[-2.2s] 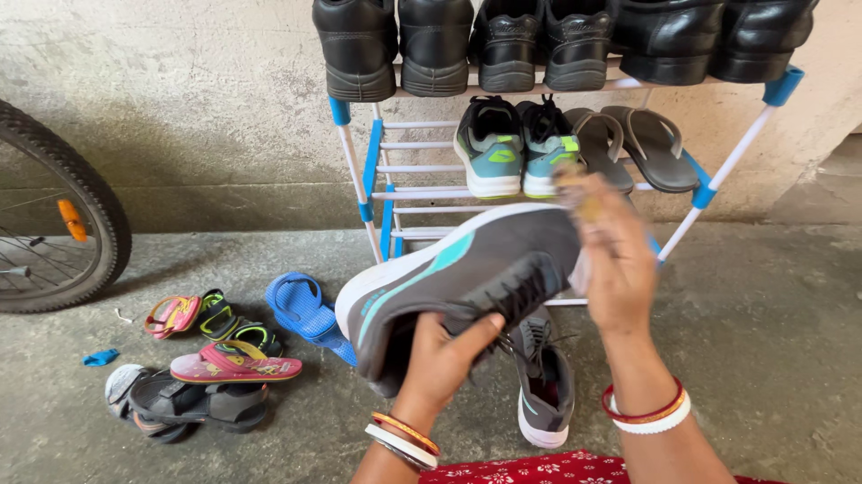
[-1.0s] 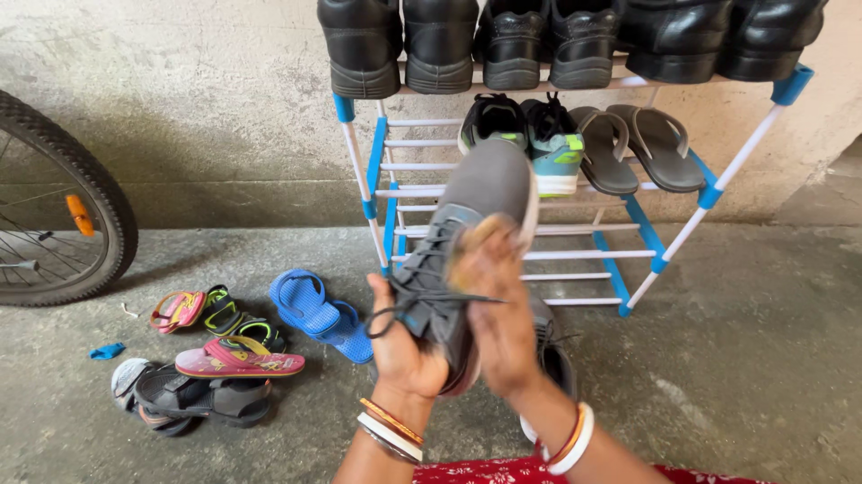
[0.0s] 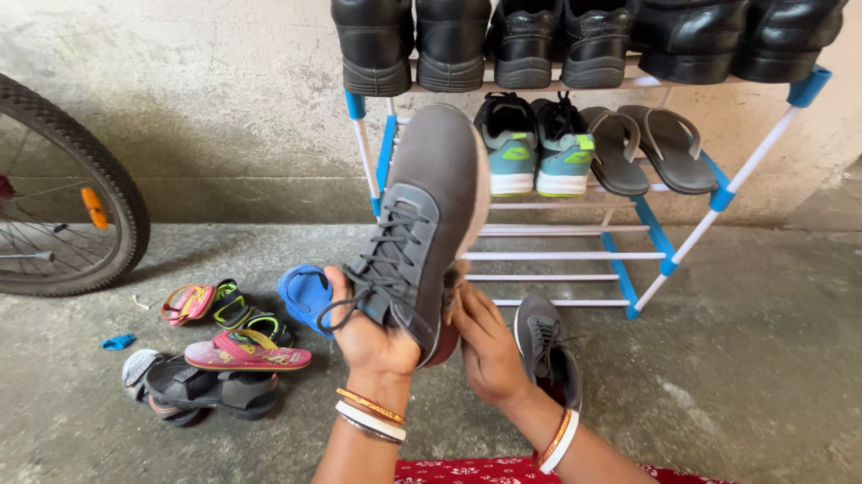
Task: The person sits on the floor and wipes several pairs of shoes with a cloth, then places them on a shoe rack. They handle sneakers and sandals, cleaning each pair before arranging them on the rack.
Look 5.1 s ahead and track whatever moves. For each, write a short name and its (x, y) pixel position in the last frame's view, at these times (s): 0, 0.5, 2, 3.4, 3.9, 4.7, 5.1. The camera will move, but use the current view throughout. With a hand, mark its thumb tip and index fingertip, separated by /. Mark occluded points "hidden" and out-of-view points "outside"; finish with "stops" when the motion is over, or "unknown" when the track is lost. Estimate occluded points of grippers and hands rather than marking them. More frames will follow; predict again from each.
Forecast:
grey sneaker with teal stripe: (424, 231) (450, 244) (453, 291) (445, 301) (457, 300) (542, 285) (532, 286)
pink and tan cloth: (455, 285) (510, 220) (575, 217) (470, 253) (531, 224) (664, 214) (630, 214)
left hand: (327, 264)/(389, 228) (372, 264)/(431, 238) (512, 353)/(515, 336) (493, 354)/(492, 322) (519, 341)/(527, 315) (538, 347)/(539, 315) (465, 287)/(514, 284)
right hand: (462, 325)/(444, 300) (511, 280)/(510, 232) (588, 240)/(581, 212) (503, 279)/(471, 273) (555, 255)/(542, 237) (630, 225)/(661, 198) (620, 223)/(643, 193)

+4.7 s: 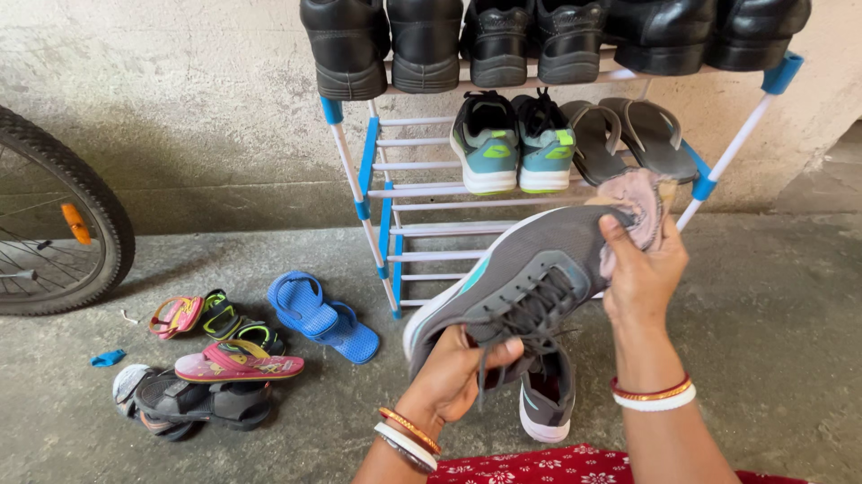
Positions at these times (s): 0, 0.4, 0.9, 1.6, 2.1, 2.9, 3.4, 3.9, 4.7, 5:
grey sneaker with teal stripe: (519, 285) (506, 287) (380, 230) (390, 230) (374, 231) (356, 250) (328, 231) (326, 233) (413, 292) (419, 320)
pink and tan cloth: (636, 208) (600, 210) (398, 341) (387, 269) (425, 159) (427, 316) (388, 342) (408, 326) (456, 266) (377, 268)
left hand: (515, 348)/(517, 316) (439, 290)/(490, 285) (309, 286)/(360, 251) (325, 288)/(371, 250) (296, 277)/(347, 234) (287, 293)/(321, 250) (261, 291)/(294, 249) (264, 294)/(294, 248) (472, 339)/(470, 322) (479, 345)/(475, 308)
right hand: (603, 221)/(633, 192) (590, 220)/(613, 188) (408, 380)/(398, 344) (414, 303)/(398, 265) (461, 201)/(448, 166) (466, 312)/(431, 314) (408, 362)/(383, 351) (419, 351)/(397, 336) (470, 294)/(446, 274) (415, 301)/(383, 272)

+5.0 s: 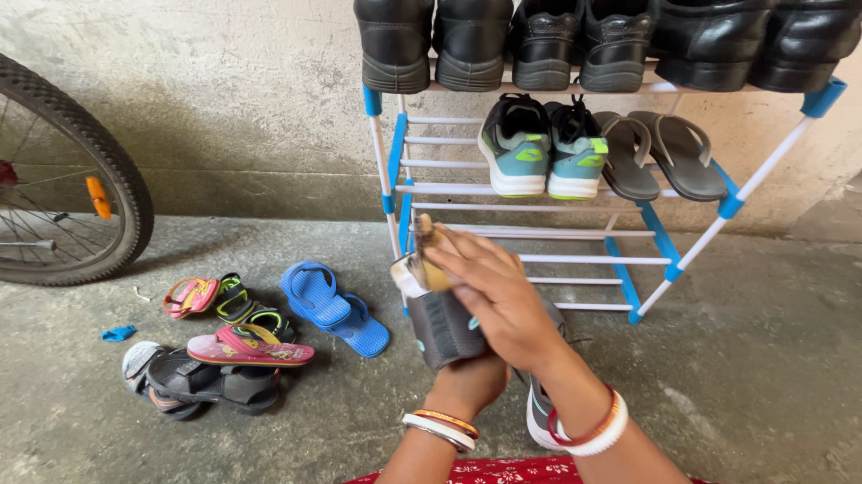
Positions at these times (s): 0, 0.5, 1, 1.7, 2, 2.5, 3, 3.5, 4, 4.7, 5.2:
grey sneaker with teal stripe: (447, 316) (453, 274) (456, 280) (461, 262) (536, 269) (503, 265) (384, 210) (422, 207) (406, 216) (401, 224) (363, 219)
pink and tan cloth: (428, 258) (391, 327) (572, 267) (569, 303) (662, 234) (542, 177) (437, 341) (456, 180) (488, 300) (452, 269) (433, 281)
left hand: (505, 346)/(504, 308) (481, 346)/(483, 314) (489, 332)/(485, 323) (487, 306)/(482, 293) (523, 374)/(518, 295) (483, 292)/(495, 270) (321, 250)/(347, 216) (388, 261)/(408, 224) (367, 256)/(393, 228) (374, 256)/(408, 232) (359, 262)/(380, 239)
right hand: (463, 294)/(434, 262) (445, 347)/(399, 346) (582, 275)/(572, 246) (588, 264)/(583, 247) (631, 217)/(641, 213) (540, 213)/(527, 182) (455, 361)/(432, 365) (460, 239)/(453, 191) (521, 305)/(493, 292) (473, 318)/(451, 291) (468, 322)/(441, 303)

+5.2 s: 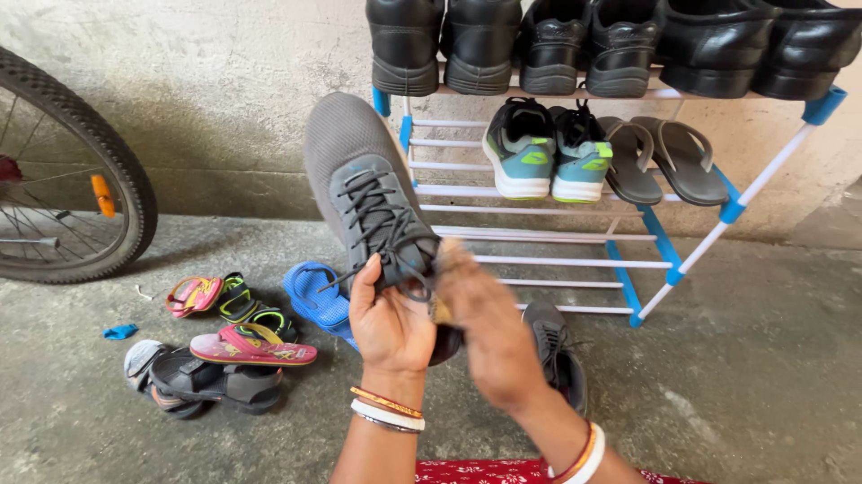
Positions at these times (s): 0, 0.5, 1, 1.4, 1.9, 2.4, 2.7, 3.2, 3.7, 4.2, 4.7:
grey sneaker with teal stripe: (377, 218) (467, 240) (489, 258) (481, 276) (456, 277) (450, 280) (456, 283) (452, 284) (448, 290) (498, 280) (511, 294)
pink and tan cloth: (446, 280) (522, 251) (567, 241) (647, 222) (605, 233) (543, 223) (569, 220) (537, 245) (510, 248) (607, 298) (575, 243)
left hand: (373, 260)/(393, 237) (473, 295)/(477, 261) (507, 321)/(508, 297) (510, 341)/(514, 307) (496, 335)/(494, 325) (497, 337)/(493, 318) (499, 341)/(499, 308) (482, 338)/(487, 328) (491, 341)/(502, 319) (504, 336)/(504, 320) (477, 285)/(507, 286)
right hand: (480, 320)/(453, 301) (542, 292)/(523, 267) (593, 273)/(578, 268) (663, 257)/(649, 215) (624, 253)/(606, 221) (555, 264)/(544, 236) (589, 262)/(577, 232) (546, 271)/(540, 244) (526, 278)/(506, 261) (615, 256)/(612, 253) (556, 281)/(555, 253)

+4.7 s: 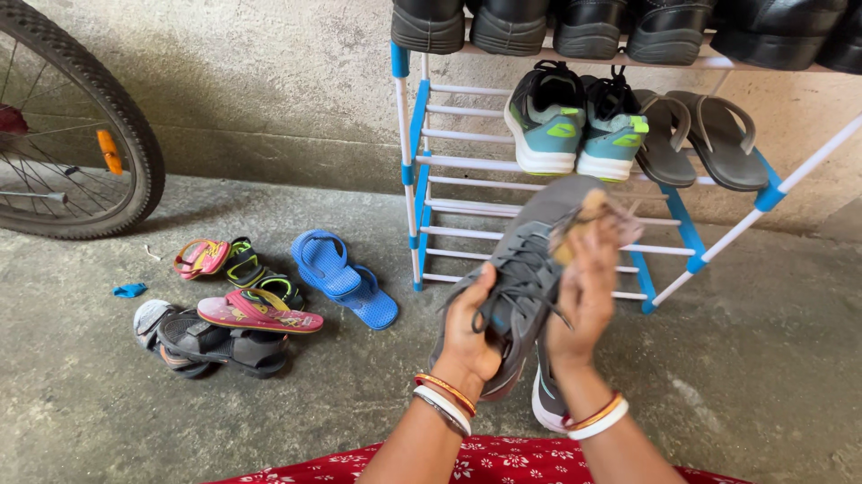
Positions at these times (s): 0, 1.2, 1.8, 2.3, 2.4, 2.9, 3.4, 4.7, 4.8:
grey sneaker with teal stripe: (523, 276) (483, 277) (459, 258) (435, 232) (431, 232) (389, 222) (492, 267) (477, 278) (473, 281)
pink and tan cloth: (595, 225) (542, 261) (499, 281) (495, 292) (518, 261) (476, 309) (536, 234) (468, 280) (503, 248)
left hand: (487, 265)/(518, 267) (441, 264)/(464, 261) (401, 260)/(439, 239) (393, 245)/(416, 226) (393, 246)/(416, 226) (370, 247)/(387, 222) (491, 266)/(511, 266) (506, 324)/(515, 302) (498, 334)/(502, 310)
right hand: (572, 264)/(573, 234) (563, 300)/(543, 263) (523, 313)/(503, 274) (516, 307)/(501, 293) (535, 301)/(522, 268) (505, 310)/(480, 300) (580, 265)/(548, 229) (510, 282)/(484, 271) (529, 271)/(502, 256)

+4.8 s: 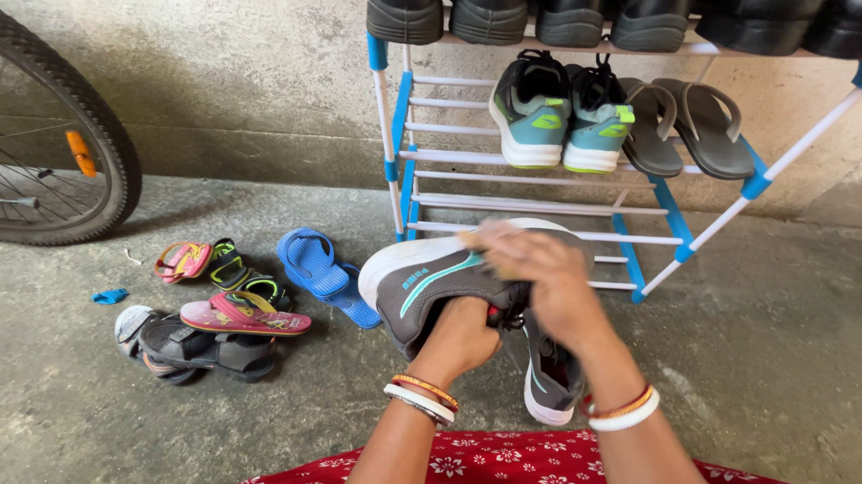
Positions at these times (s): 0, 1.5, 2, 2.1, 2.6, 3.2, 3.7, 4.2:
grey sneaker with teal stripe: (461, 280) (446, 303) (386, 288) (383, 286) (410, 291) (457, 300) (481, 304) (461, 330)
pink and tan cloth: (490, 246) (461, 267) (446, 309) (454, 299) (482, 274) (532, 245) (639, 333) (595, 365)
left hand: (488, 333)/(492, 309) (424, 278)/(437, 269) (371, 284)/(380, 277) (374, 286)/(384, 279) (401, 295)/(409, 291) (468, 285)/(466, 282) (481, 295)/(483, 300) (477, 317)/(473, 319)
right hand: (518, 269)/(490, 255) (491, 313)/(466, 276) (475, 325)/(452, 311) (484, 315)/(465, 299) (504, 295)/(490, 274) (558, 285)/(535, 252) (642, 335)/(644, 316) (596, 334)/(606, 329)

